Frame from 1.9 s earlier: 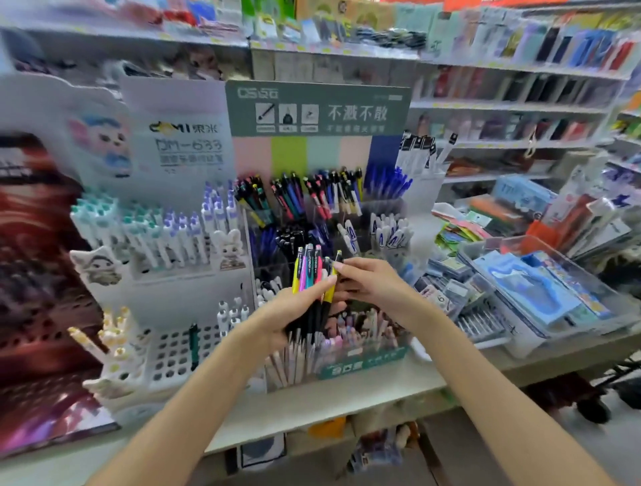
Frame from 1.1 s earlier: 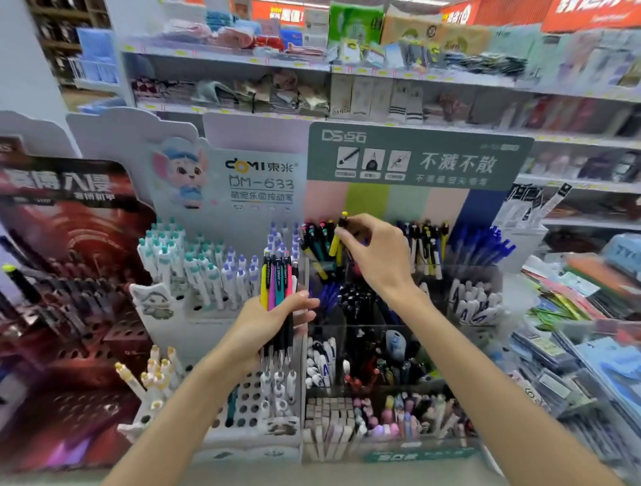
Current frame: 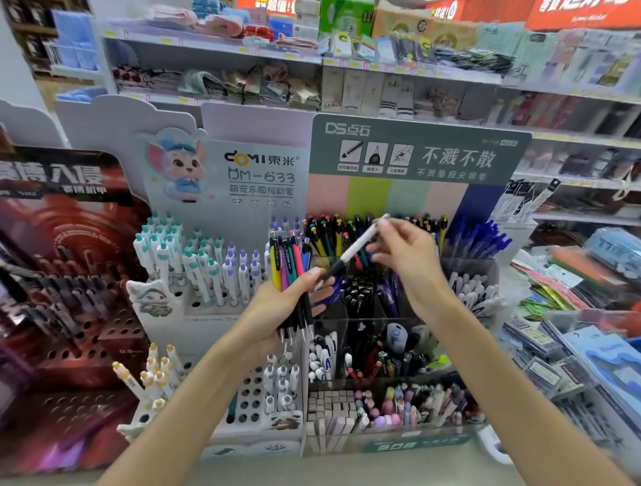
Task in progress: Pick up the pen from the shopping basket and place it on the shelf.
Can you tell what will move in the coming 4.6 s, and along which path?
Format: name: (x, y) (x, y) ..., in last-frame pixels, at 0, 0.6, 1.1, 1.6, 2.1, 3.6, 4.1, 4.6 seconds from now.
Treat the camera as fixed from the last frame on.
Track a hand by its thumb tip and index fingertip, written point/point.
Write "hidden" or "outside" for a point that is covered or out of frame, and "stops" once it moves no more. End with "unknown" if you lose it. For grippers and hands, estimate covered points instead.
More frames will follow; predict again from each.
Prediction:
bunch of colored pens: (291, 281) (278, 285) (286, 284) (301, 276) (310, 278) (278, 271) (273, 272) (301, 269)
white pen with black grip: (353, 251) (332, 256) hidden hidden hidden hidden hidden hidden
blue pen: hidden (295, 271) (305, 270) (342, 266) (388, 217) hidden hidden hidden
pink pen: hidden hidden hidden hidden (318, 270) (352, 232) (338, 247) (337, 252)
pink pen: hidden hidden hidden hidden hidden (290, 259) (283, 264) (313, 265)
yellow pen: (275, 273) (265, 277) (270, 276) (284, 267) (292, 269) (268, 263) (262, 259) (290, 257)
left hand: (319, 269)/(327, 274) (305, 275)/(312, 286) (309, 270)/(319, 275) (323, 263)/(334, 267) (331, 268)/(337, 270) (302, 257)/(313, 265) (291, 264)/(296, 274) (318, 255)/(330, 259)
right hand: (377, 223)/(368, 225) (325, 229)/(331, 228) (314, 251)/(311, 259) (358, 248)/(353, 248) (398, 194)/(398, 189) (364, 202)/(361, 194) (337, 225)/(338, 215) (335, 226)/(344, 220)

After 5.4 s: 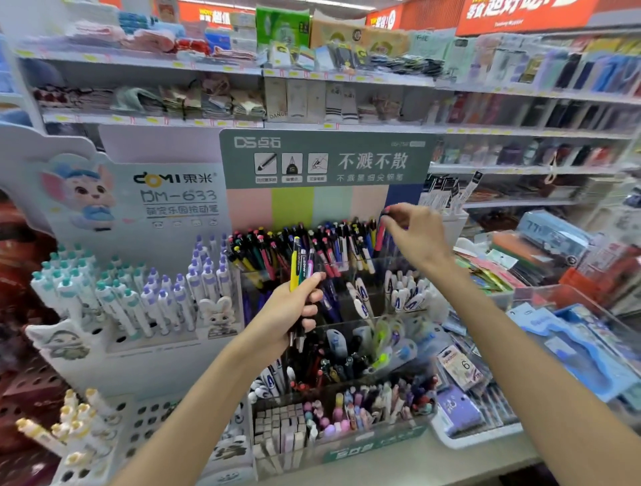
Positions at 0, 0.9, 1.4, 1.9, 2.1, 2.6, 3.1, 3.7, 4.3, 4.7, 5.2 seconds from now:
purple pen: (309, 271) (413, 221) (373, 245) hidden hidden hidden hidden hidden hidden hidden hidden
teal pen: (301, 271) (300, 282) (299, 288) (325, 288) (357, 260) (408, 269) (416, 246) (378, 235) hidden hidden hidden
yellow pen: (293, 276) (302, 278) (295, 277) (319, 271) (324, 245) (342, 218) (339, 252) hidden hidden hidden hidden
left hand: (319, 274)/(330, 277) (320, 274)/(336, 273) (303, 273)/(307, 279) (325, 271)/(340, 278) (333, 249)/(345, 249) (347, 223)/(341, 185) (334, 245)/(327, 237) (322, 270)/(324, 251) (385, 320)/(396, 307) outside outside
right hand: (383, 218)/(383, 211) (436, 206)/(431, 202) (369, 237)/(375, 230) (335, 253)/(329, 261) (374, 234)/(363, 237) (426, 243)/(417, 246) (443, 221)/(434, 225) (373, 232)/(374, 231) (440, 325)/(433, 320) outside outside

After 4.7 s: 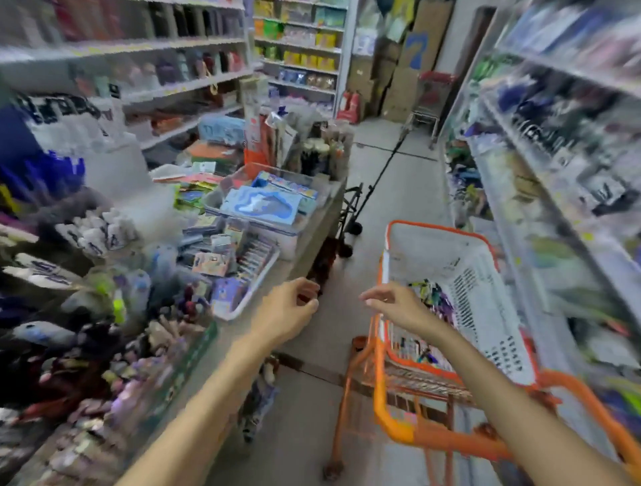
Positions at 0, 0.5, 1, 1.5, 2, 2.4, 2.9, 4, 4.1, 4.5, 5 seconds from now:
bunch of assorted pens: (433, 299) (433, 299) (433, 299) (433, 303) (434, 316) (429, 315) (431, 309) (420, 314) (425, 314) (434, 315) (423, 310)
pair of purple pens: hidden hidden hidden hidden hidden hidden hidden hidden hidden (439, 305) (452, 280)
left hand: (315, 299)/(318, 288) (426, 320)/(427, 317) (419, 321)/(418, 317) (431, 313)/(419, 303) (426, 315)/(426, 320) (434, 313)/(426, 322) (440, 304)/(434, 314) (434, 318)/(425, 316) (436, 323)/(429, 321) (450, 322)/(448, 316) (430, 296)/(431, 304)
right hand: (372, 305)/(364, 303) (487, 332)/(484, 332) (459, 334)/(452, 330) (438, 301)/(448, 294) (435, 325)/(441, 320) (424, 326)/(423, 319) (441, 316)/(436, 308) (441, 289)/(435, 288) (433, 297)/(427, 292) (437, 298)/(436, 300) (467, 282)/(469, 282)

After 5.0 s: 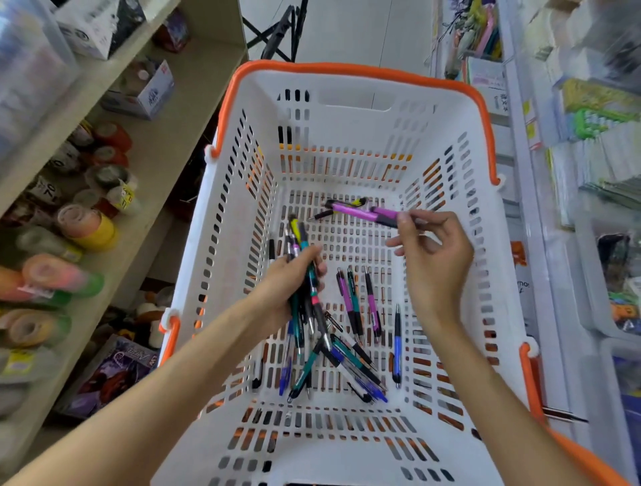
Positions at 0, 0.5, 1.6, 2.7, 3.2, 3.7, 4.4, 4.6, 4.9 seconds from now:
bunch of assorted pens: (306, 286) (300, 272) (323, 314) (296, 273) (295, 262) (308, 272) (331, 290) (343, 325) (339, 320)
pair of purple pens: (369, 213) (324, 228) hidden hidden hidden hidden hidden hidden hidden
teal pen: hidden hidden (350, 287) (320, 242) (304, 236) (326, 251) hidden hidden hidden
pink pen: hidden (319, 287) (312, 341) (312, 292) (318, 273) (354, 251) (353, 289) (364, 339) (360, 332)
yellow pen with black grip: (297, 233) (277, 228) hidden (264, 221) (262, 225) (290, 227) (331, 244) (362, 281) (360, 280)
left hand: (324, 249)/(329, 263) (307, 219)/(326, 237) (375, 309)/(364, 315) (317, 226)/(321, 226) (309, 222)/(318, 222) (333, 242)/(341, 241) (364, 287)/(355, 291) (373, 335)/(369, 324) (377, 330)/(367, 315)
right hand: (403, 216)/(410, 215) (343, 257)/(351, 247) (355, 244)/(349, 256) (333, 270)/(333, 271) (329, 294)/(325, 299) (358, 273)/(356, 299) (377, 255)/(369, 307) (368, 243)/(357, 258) (365, 255)/(352, 258)

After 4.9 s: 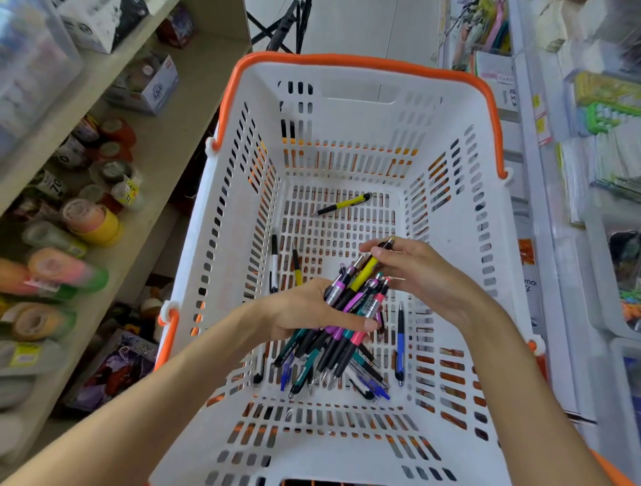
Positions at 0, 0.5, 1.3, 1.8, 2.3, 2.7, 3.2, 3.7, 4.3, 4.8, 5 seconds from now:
bunch of assorted pens: (340, 316) (329, 330) (318, 329) (302, 273) (286, 258) (324, 300) (331, 303) (319, 330) (326, 317) (321, 277) (299, 246)
pink pen: (362, 329) (352, 345) (342, 334) (313, 256) (327, 279) (339, 300) (342, 308) hidden hidden hidden hidden
yellow pen with black grip: (363, 276) (356, 295) (406, 236) (427, 225) (383, 272) (382, 294) (364, 303) (340, 327) (346, 317) (334, 259) (304, 229)
purple pen: hidden (337, 298) (363, 261) (385, 208) (331, 243) (356, 315) (351, 324) (318, 347) (319, 340) (333, 285) (316, 249)
teal pen with black grip: hidden hidden hidden hidden hidden hidden hidden hidden (337, 272) (360, 214) (331, 221)
left hand: (379, 327)/(369, 312) (369, 342)/(371, 340) (357, 316)/(352, 314) (328, 241)/(330, 257) (309, 224)/(322, 223) (357, 280)/(371, 298) (369, 290)/(363, 299) (353, 323)/(348, 332) (363, 317)/(357, 323) (341, 250)/(352, 256) (305, 216)/(324, 218)
right hand: (368, 251)/(354, 254) (351, 286)/(345, 284) (406, 221)/(400, 214) (442, 201)/(445, 193) (383, 219)/(366, 219) (366, 241)/(345, 254) (353, 257)/(348, 245) (332, 277)/(330, 273) (354, 244)/(350, 243) (410, 218)/(413, 221) (367, 237)/(369, 237)

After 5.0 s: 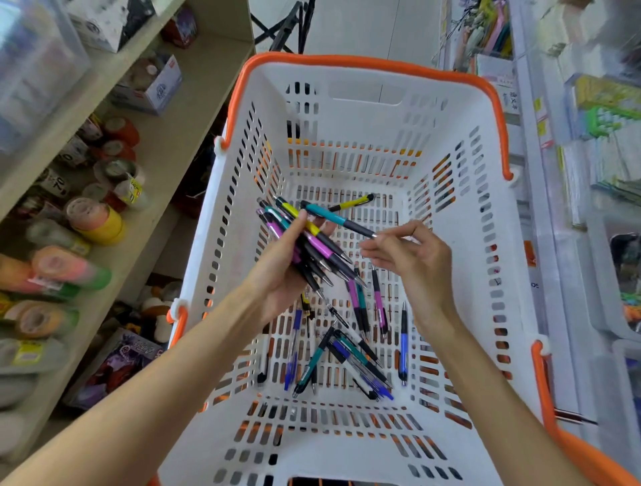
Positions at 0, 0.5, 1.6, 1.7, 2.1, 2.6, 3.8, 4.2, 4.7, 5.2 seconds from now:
bunch of assorted pens: (306, 246) (306, 240) (317, 360) (302, 372) outside hidden hidden hidden hidden hidden
yellow pen with black grip: (311, 228) (327, 225) (355, 355) (323, 351) outside hidden hidden hidden hidden hidden
purple pen: (322, 248) (320, 260) (312, 390) (291, 419) hidden hidden hidden hidden hidden hidden
teal pen with black grip: (339, 220) (314, 223) (317, 314) (307, 319) outside hidden hidden hidden hidden hidden
left hand: (312, 215)/(330, 218) (327, 222)/(337, 212) (377, 336)/(399, 372) (369, 328)/(381, 362) outside unknown
right hand: (374, 237)/(376, 237) (340, 250)/(330, 259) (351, 291)/(331, 276) (335, 287)/(320, 278) outside unknown

